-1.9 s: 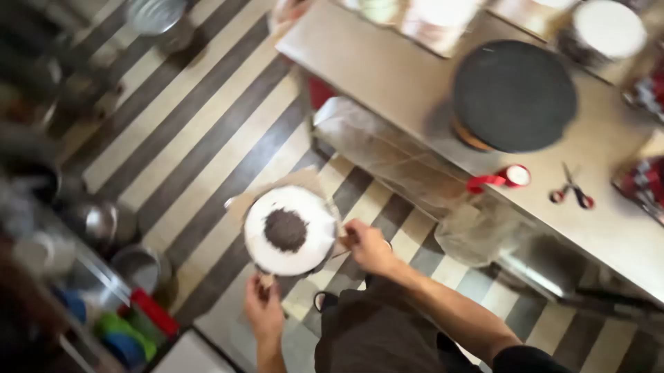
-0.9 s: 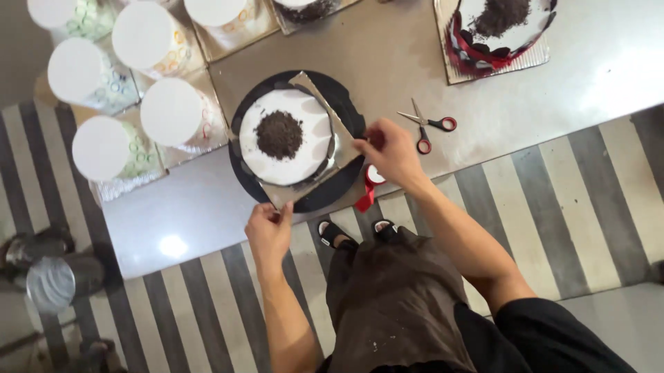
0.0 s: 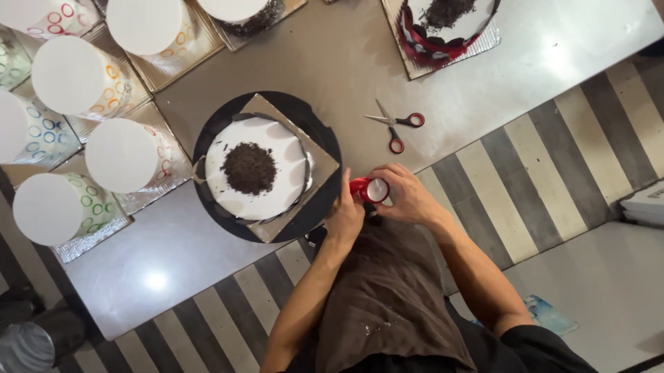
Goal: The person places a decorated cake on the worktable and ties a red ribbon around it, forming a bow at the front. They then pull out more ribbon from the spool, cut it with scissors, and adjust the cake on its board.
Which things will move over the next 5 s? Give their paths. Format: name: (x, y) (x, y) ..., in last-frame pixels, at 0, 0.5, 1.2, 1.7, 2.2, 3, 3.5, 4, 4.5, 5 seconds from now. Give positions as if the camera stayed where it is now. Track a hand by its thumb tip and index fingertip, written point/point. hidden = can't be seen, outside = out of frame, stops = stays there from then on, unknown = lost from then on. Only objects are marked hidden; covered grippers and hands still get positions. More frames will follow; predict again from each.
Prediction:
spool of red ribbon: (373, 190) (378, 164) (389, 138) (278, 80) (358, 105) (366, 143) (384, 158) (378, 188) (366, 213) (362, 220)
left hand: (357, 194)/(347, 169) (397, 189)/(384, 161) (376, 174)/(366, 158) (194, 136)/(200, 138) (220, 159)/(226, 158) (247, 220)/(257, 221) (269, 238)/(278, 231) (288, 244)/(294, 244) (310, 237)/(310, 236) (317, 237)/(317, 230)
right hand: (380, 205)/(373, 173) (390, 166)/(379, 141) (400, 151)/(392, 122) (319, 69)/(309, 68) (345, 121)/(340, 119) (347, 163)/(343, 156) (359, 179)/(358, 176) (351, 215)/(345, 208) (336, 233)/(333, 229) (343, 243)/(330, 232)

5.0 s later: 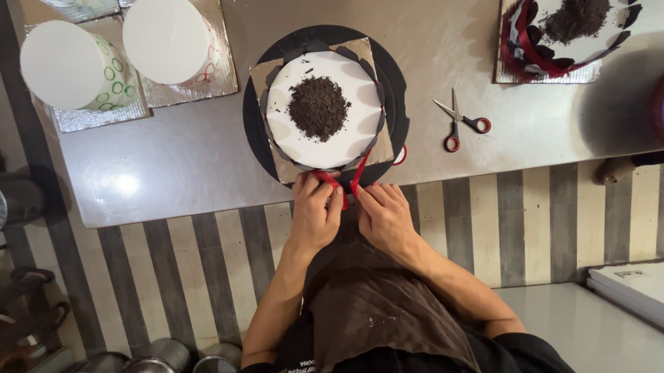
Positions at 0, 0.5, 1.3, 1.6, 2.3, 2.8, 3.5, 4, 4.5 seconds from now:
spool of red ribbon: (356, 180) (359, 177) (351, 179) (349, 182) (347, 176) (345, 176) (342, 175) (359, 170) (350, 174)
left hand: (339, 189)/(340, 182) (340, 189)/(341, 186) (348, 183)/(352, 190) (343, 183)/(345, 186) (349, 178)/(350, 186) (351, 181)/(351, 184) (351, 180)/(353, 180) (350, 175)/(343, 173) (350, 184)/(348, 176)
right hand: (363, 203)/(354, 188) (367, 200)/(356, 183) (362, 190)/(359, 181) (365, 187)/(366, 193) (360, 172)/(367, 173) (356, 176)/(362, 169) (356, 174)/(360, 173) (381, 171)/(385, 171) (361, 179)/(359, 177)

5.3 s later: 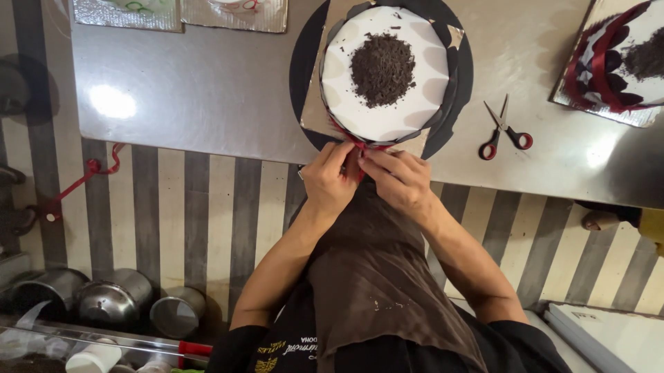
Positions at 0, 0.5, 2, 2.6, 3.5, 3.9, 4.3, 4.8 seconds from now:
spool of red ribbon: (359, 148) (366, 157) (376, 152) (371, 148) (386, 149) (388, 147) stops
left hand: (355, 149)/(352, 142) (353, 145)/(352, 143) (358, 149)/(365, 148) (372, 166)/(375, 162) (382, 153)/(380, 149) (384, 154)/(387, 147) stops
right hand: (382, 164)/(367, 157) (389, 165)/(380, 158) (400, 151)/(411, 157) (401, 159)/(395, 160) (396, 151)/(419, 168) (397, 146)/(422, 164) (390, 147)/(417, 152) (389, 150)/(423, 146)

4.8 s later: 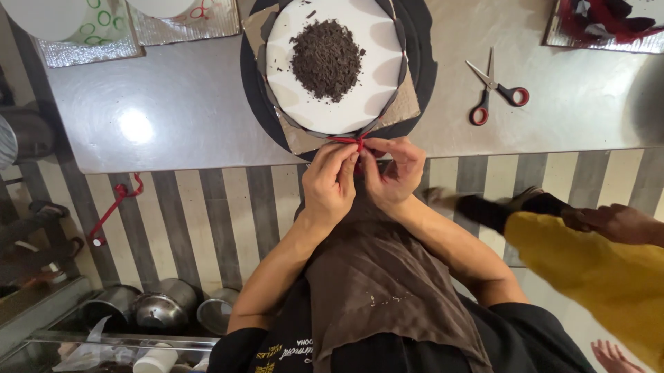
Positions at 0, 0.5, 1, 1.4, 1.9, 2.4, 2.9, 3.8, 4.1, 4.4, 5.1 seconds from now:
spool of red ribbon: (359, 143) (360, 145) (358, 151) (356, 154) (336, 153) (335, 151) (76, 239) (76, 239) (76, 239) (76, 239) (82, 193)
left hand: (354, 152)/(354, 143) (356, 154)/(354, 147) (345, 154)/(337, 154) (351, 160)/(331, 158) (356, 165)/(328, 157) (333, 156)/(331, 152) (290, 197)/(288, 195) (117, 286)/(116, 286) (145, 264)/(142, 268) (117, 263)/(118, 264) (87, 307)/(92, 298)
right hand: (364, 149)/(393, 142) (366, 158)/(398, 160) (372, 152)/(404, 147) (380, 145)/(410, 145) (497, 127)/(520, 110) (466, 132)/(478, 126) (372, 232)/(379, 232) (127, 238)/(129, 234) (127, 222)/(131, 221) (130, 200)/(116, 194) (104, 191)/(94, 179)

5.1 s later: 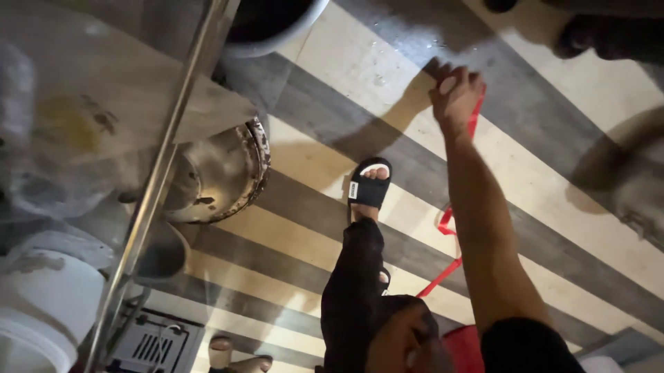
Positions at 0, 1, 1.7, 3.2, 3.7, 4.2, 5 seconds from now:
spool of red ribbon: (450, 86) (296, 253) (293, 268) outside (432, 369) outside outside
left hand: (416, 323)/(411, 300) (291, 238)/(307, 233) (265, 288)/(296, 284) outside outside outside outside
right hand: (435, 93)/(454, 73) (266, 267)/(278, 211) (305, 280)/(309, 291) outside outside/(413, 356) outside/(487, 359) (545, 368)/(534, 328)

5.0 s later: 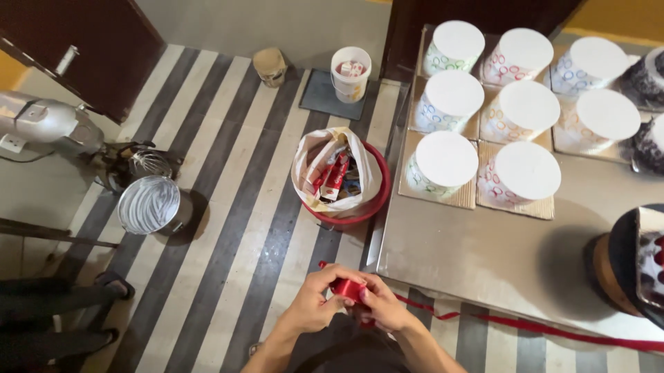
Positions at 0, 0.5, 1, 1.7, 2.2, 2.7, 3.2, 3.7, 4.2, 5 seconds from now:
spool of red ribbon: (349, 289) (356, 287) (355, 277) (349, 278) (357, 290) (358, 290) (336, 279) (339, 280) (334, 277) (350, 292)
left hand: (353, 300)/(357, 282) (352, 294)/(364, 280) (358, 290)/(361, 271) (354, 293)/(359, 273) (364, 300)/(367, 284) (357, 302)/(365, 283) (340, 290)/(343, 272) (337, 288)/(344, 268) (319, 270)/(339, 246) (350, 307)/(352, 283)
right hand: (364, 287)/(349, 281) (358, 283)/(350, 285) (371, 276)/(360, 273) (364, 278)/(349, 278) (363, 284)/(355, 287) (368, 288)/(355, 295) (366, 280)/(368, 288) (367, 285)/(368, 289) (381, 304)/(387, 302) (366, 303)/(353, 298)

